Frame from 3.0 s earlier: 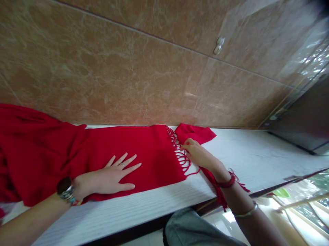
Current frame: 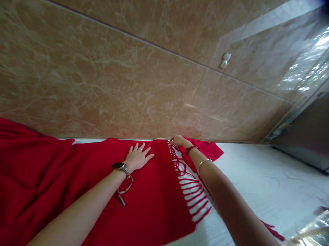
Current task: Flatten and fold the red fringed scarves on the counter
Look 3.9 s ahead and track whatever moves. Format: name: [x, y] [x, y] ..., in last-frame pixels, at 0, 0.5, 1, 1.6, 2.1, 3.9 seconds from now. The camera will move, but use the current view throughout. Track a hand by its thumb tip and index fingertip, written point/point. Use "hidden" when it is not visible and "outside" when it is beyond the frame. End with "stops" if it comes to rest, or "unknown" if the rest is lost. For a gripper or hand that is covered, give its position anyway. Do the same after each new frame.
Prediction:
wide red fringed scarf: [118, 188] [121, 189] [124, 189] [126, 188] hidden [124, 188]

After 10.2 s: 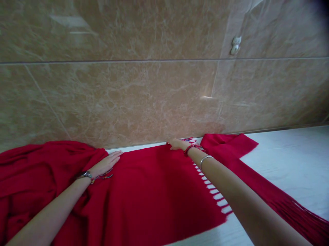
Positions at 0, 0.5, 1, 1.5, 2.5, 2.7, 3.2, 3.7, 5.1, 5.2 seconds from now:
wide red fringed scarf: [136, 191] [133, 191] [136, 192] [136, 192] [131, 212] [134, 213] [139, 217] [144, 228] [138, 219] [137, 220]
left hand: [119, 158]/[122, 153] [115, 162]/[119, 154] [127, 157]/[128, 151] [127, 157]/[128, 153] [86, 242]/[103, 239] [84, 238]/[97, 235] outside/[115, 240] [161, 218]/[157, 183] [147, 203]/[148, 180] [159, 199]/[158, 178]
right hand: [166, 148]/[166, 145] [163, 151]/[163, 147] [164, 152]/[164, 149] [161, 149]/[161, 145] [217, 207]/[206, 207] [218, 201]/[212, 206] [218, 204]/[217, 210] [177, 192]/[172, 172] [199, 172]/[193, 169] [198, 171]/[191, 171]

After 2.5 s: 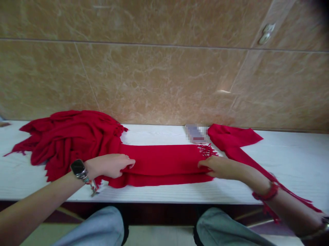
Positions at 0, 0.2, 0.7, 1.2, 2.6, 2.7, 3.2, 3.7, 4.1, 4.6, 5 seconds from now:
wide red fringed scarf: [147, 163] [149, 162] [153, 164] [154, 175] [150, 170] [149, 170] [154, 171] stops
left hand: [119, 170]/[128, 172] [119, 167]/[126, 168] [132, 176]/[137, 173] [166, 170]/[165, 152] [157, 161]/[158, 149] [167, 160]/[166, 148] [179, 161]/[178, 150] stops
right hand: [210, 172]/[201, 171] [211, 168]/[206, 170] [210, 167]/[209, 171] [180, 159]/[178, 146] [200, 149]/[195, 147] [199, 147]/[194, 148] [212, 148]/[207, 150] [205, 147]/[200, 151] [204, 145]/[195, 147] [205, 149]/[198, 150] [216, 152]/[213, 155]

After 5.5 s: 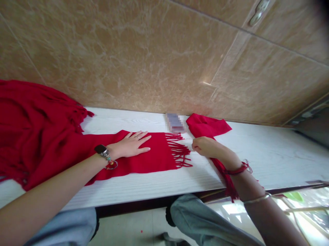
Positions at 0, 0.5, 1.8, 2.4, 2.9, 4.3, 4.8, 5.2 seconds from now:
wide red fringed scarf: [121, 162] [120, 162] [123, 162] [123, 165] [124, 166] [115, 149] stops
right hand: [196, 147]/[193, 151] [191, 151]/[191, 156] [178, 153]/[172, 151] [165, 152]/[167, 139] [149, 153]/[150, 139] [141, 174]/[144, 178] [141, 175]/[142, 177] [141, 176]/[140, 176]

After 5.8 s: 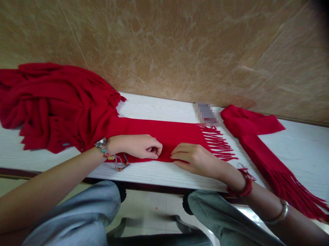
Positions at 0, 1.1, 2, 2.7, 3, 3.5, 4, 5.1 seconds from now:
wide red fringed scarf: [147, 131] [147, 132] [152, 141] [150, 149] stops
right hand: [174, 162]/[171, 162] [178, 165]/[175, 166] [181, 158]/[182, 136] [166, 141]/[171, 123] [178, 141]/[183, 124] [164, 142]/[170, 123] [181, 140]/[188, 126] unknown

